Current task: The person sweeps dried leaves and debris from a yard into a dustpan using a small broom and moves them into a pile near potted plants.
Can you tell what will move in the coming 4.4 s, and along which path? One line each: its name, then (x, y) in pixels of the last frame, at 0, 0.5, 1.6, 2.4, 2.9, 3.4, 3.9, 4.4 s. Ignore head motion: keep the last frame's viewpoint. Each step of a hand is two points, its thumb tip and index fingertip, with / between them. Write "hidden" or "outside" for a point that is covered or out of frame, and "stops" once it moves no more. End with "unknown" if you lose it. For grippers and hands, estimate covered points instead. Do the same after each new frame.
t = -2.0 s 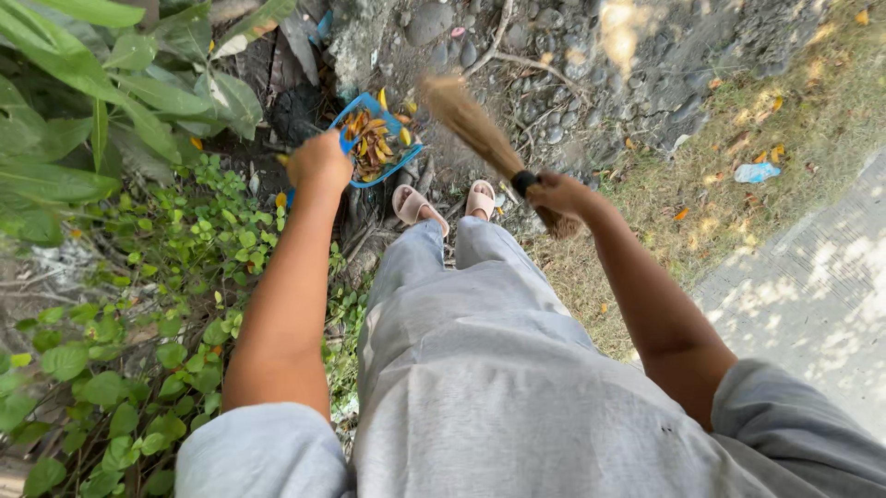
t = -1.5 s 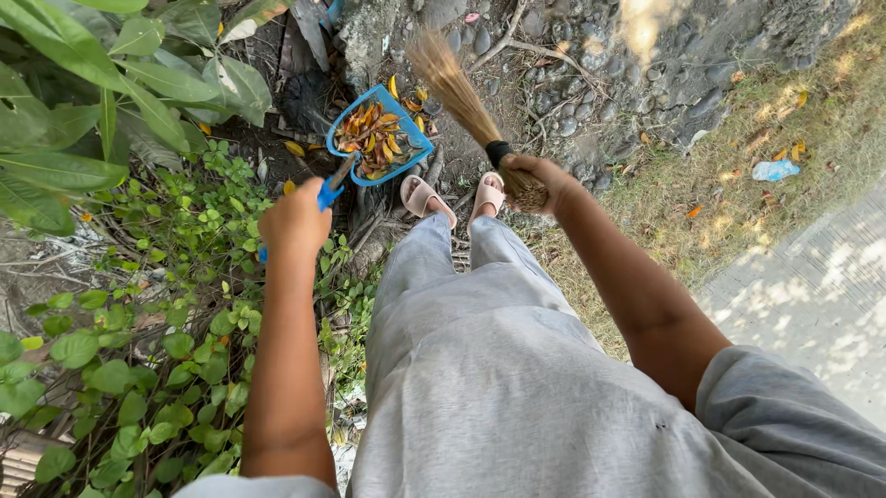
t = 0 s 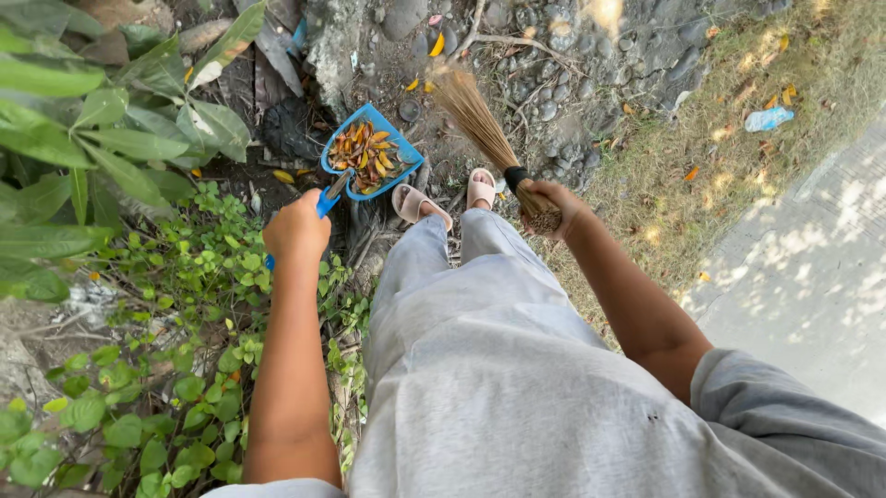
blue long-handled dustpan: (370, 154) (387, 108) (405, 108) (402, 112) (403, 124) (402, 119) (409, 116) (555, 81)
small stick broom: (494, 145) (475, 153) (502, 122) (499, 114) (469, 125) (469, 140) (520, 176) (634, 146)
pile of dried leaves: (365, 152) (384, 106) (406, 109) (403, 116) (406, 127) (405, 123) (407, 117) (554, 83)
left hand: (319, 221)/(316, 198) (354, 141)/(354, 125) (381, 114)/(377, 105) (395, 100)/(369, 103) (380, 111)/(376, 104) (383, 120)/(375, 108) (379, 165)/(373, 146) (487, 139)/(480, 114)
right hand: (528, 186)/(519, 197) (496, 180)/(486, 190) (529, 183)/(524, 170) (533, 164)/(529, 143) (509, 158)/(506, 156) (493, 176)/(496, 173) (564, 237)/(563, 223) (641, 234)/(623, 236)

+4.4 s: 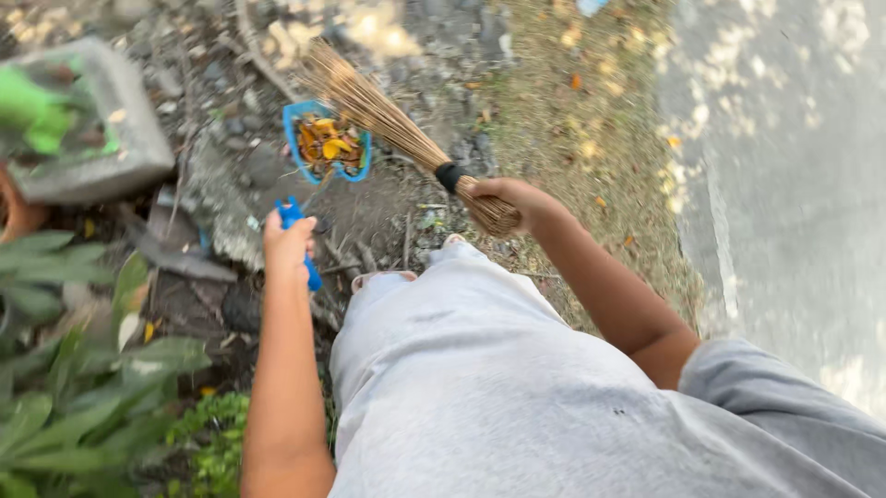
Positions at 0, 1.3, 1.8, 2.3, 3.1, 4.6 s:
blue long-handled dustpan: (327, 142) (666, 1) outside outside outside outside
small stick broom: (408, 138) (718, 67) (755, 33) outside outside outside
crushed plastic bottle: (591, 6) (591, 6) (591, 6) (591, 6) (591, 6) outside
pile of dried leaves: (328, 144) (665, 2) outside outside outside outside
left hand: (315, 219)/(298, 206) (623, 32)/(615, 27) (675, 4)/(664, 1) outside outside outside
right hand: (473, 191)/(472, 200) (714, 119)/(703, 128) (763, 77)/(752, 87) (796, 4)/(784, 16) outside outside

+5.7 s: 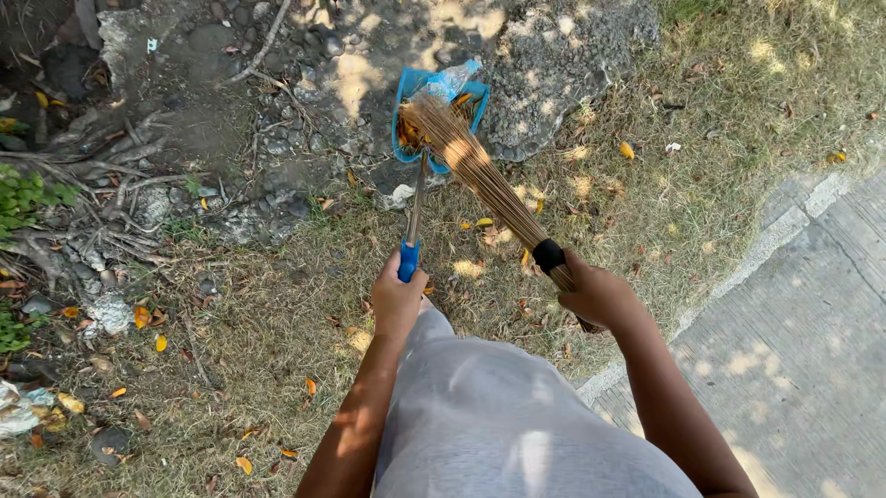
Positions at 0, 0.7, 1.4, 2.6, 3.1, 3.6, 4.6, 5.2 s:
blue long-handled dustpan: (438, 125) (367, 12) outside outside outside outside outside outside
small stick broom: (498, 201) (467, 82) outside outside outside outside outside outside
crushed plastic bottle: (448, 80) (381, 24) outside outside outside outside outside outside
pile of dried leaves: (419, 127) (365, 21) outside outside outside outside outside outside
left hand: (418, 269)/(406, 242) (390, 164)/(376, 146) (371, 20)/(363, 9) outside outside outside outside outside
right hand: (565, 300)/(565, 248) (528, 196)/(541, 156) outside outside outside outside outside outside

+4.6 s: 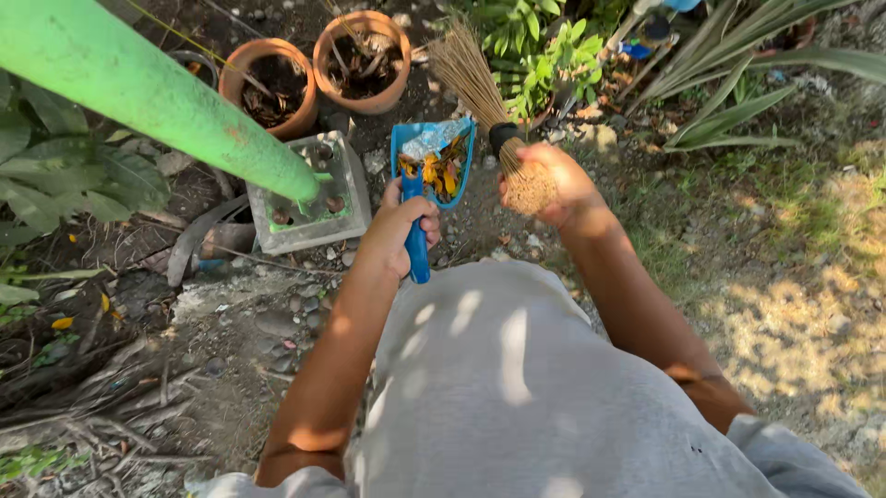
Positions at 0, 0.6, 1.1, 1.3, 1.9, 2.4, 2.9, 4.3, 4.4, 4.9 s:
blue long-handled dustpan: (432, 163) outside outside outside outside outside outside outside outside outside
small stick broom: (490, 111) outside outside outside outside outside outside outside outside outside
crushed plastic bottle: (435, 138) outside outside outside outside outside outside outside outside outside
pile of dried leaves: (439, 172) outside outside outside outside outside outside outside outside outside
left hand: (432, 207)/(417, 179) outside outside outside outside outside outside outside outside outside
right hand: (523, 148)/(509, 155) outside/(502, 7) outside outside outside outside outside outside outside outside

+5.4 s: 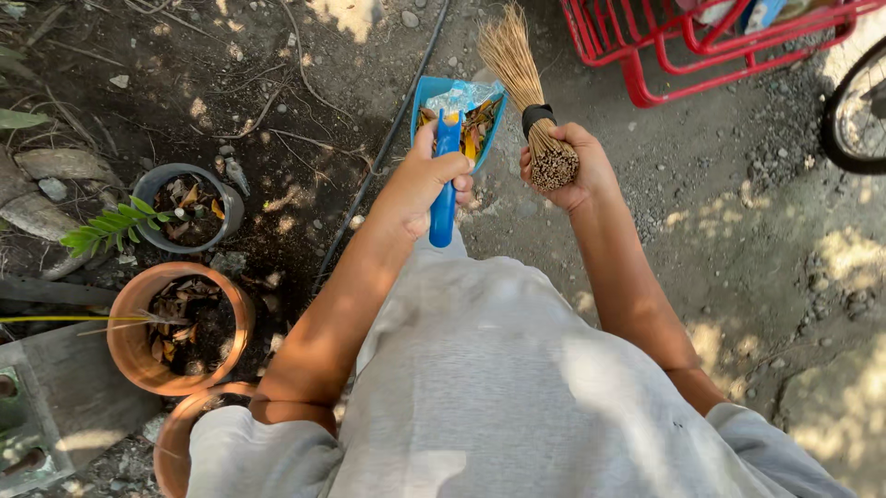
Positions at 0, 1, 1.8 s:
blue long-handled dustpan: (457, 122) outside outside
small stick broom: (529, 97) outside outside
crushed plastic bottle: (464, 97) outside outside
pile of dried leaves: (472, 129) outside outside
left hand: (469, 167)/(460, 124) outside outside
right hand: (554, 130)/(534, 136) outside outside

